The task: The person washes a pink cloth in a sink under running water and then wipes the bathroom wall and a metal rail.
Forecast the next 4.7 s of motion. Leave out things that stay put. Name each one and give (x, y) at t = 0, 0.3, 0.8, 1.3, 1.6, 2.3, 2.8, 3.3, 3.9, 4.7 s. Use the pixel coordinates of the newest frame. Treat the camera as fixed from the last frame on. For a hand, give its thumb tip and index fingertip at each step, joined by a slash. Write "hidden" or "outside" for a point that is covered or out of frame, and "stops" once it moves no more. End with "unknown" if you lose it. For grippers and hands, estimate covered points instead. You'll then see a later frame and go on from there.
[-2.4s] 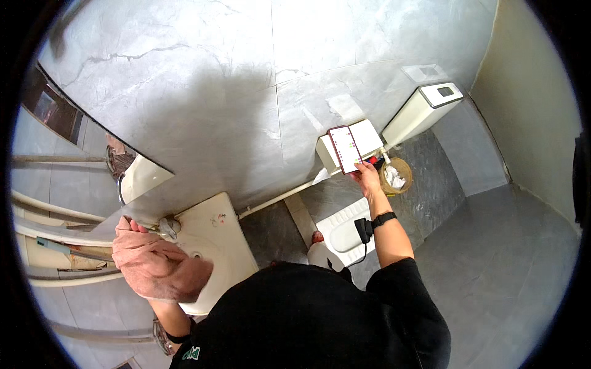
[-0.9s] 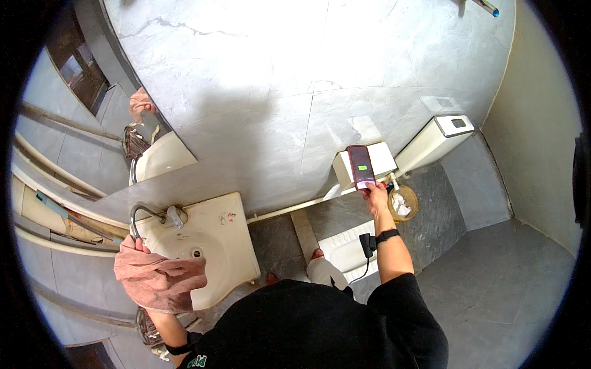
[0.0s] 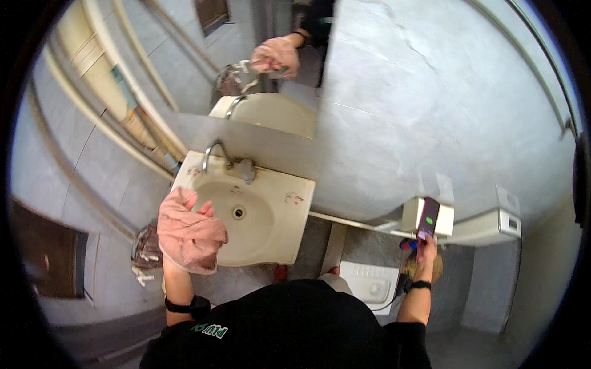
pink cloth: (189, 232) (188, 229) (177, 233) (233, 228) (267, 229) (291, 229) (296, 231) (333, 194) (385, 110) (390, 100)
left hand: (201, 211)/(195, 195) (157, 217)/(171, 208) (180, 218)/(183, 218) (240, 222)/(232, 211) (270, 225)/(261, 206) (297, 226)/(287, 207) (303, 228)/(290, 210) (348, 173)/(332, 161) (381, 99)/(373, 62) (393, 96)/(402, 59)
right hand: (428, 235)/(427, 233) (431, 235)/(428, 232) (430, 237)/(426, 231) (432, 234)/(438, 234) (430, 225)/(449, 224) (419, 220)/(443, 213) (431, 224)/(447, 221) (449, 239)/(450, 235) (425, 267)/(427, 261) (494, 203)/(504, 198)

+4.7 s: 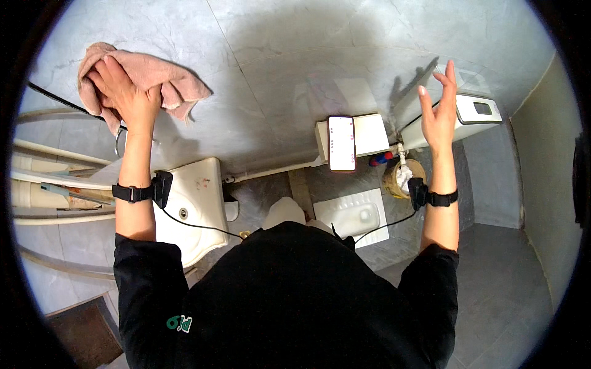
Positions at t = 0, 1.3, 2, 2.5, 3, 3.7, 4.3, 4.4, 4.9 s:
pink cloth: (143, 81) (149, 99) (131, 83) (137, 73) (182, 96) (193, 46) (215, 57) (194, 37) outside
left hand: (157, 66)/(108, 55) (163, 88)/(116, 83) (136, 71)/(87, 71) (146, 60)/(95, 54) (202, 93)/(162, 73) (233, 47)/(180, 7) (234, 64)/(239, 28) (224, 40)/outside outside
right hand: (424, 87)/(439, 74) (395, 74)/(418, 58) (397, 78)/(419, 60) (396, 78)/(418, 61) (398, 77)/(418, 62) (398, 80)/(418, 64) (404, 81)/(420, 65) (404, 82)/(420, 64) (403, 84)/(423, 60)

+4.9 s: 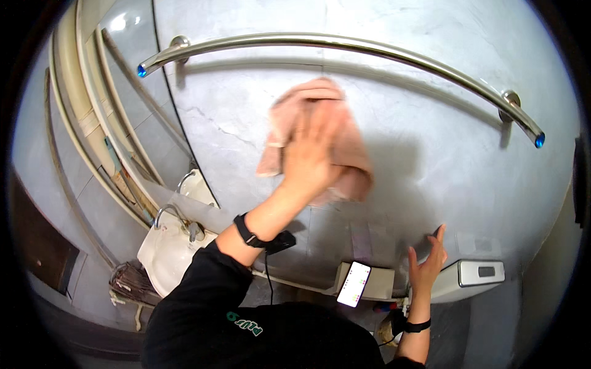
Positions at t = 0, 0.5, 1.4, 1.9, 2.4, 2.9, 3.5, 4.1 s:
pink cloth: (319, 140) (287, 117) (249, 226) (239, 226) (271, 260) (232, 272) (201, 276) (183, 281)
left hand: (341, 157)/(343, 111) (301, 119)/(300, 76) (241, 218)/(225, 214) (224, 218)/(220, 217) (267, 258)/(265, 253) (243, 279)/(246, 264) (204, 280)/(206, 264) (184, 273)/(194, 269)
right hand: (416, 250)/(436, 234) (421, 251)/(434, 240) (423, 245)/(434, 236) (424, 244)/(434, 235) (426, 245)/(435, 235) (375, 304)/(380, 301) (356, 304)/(359, 301) (359, 309)/(360, 304)

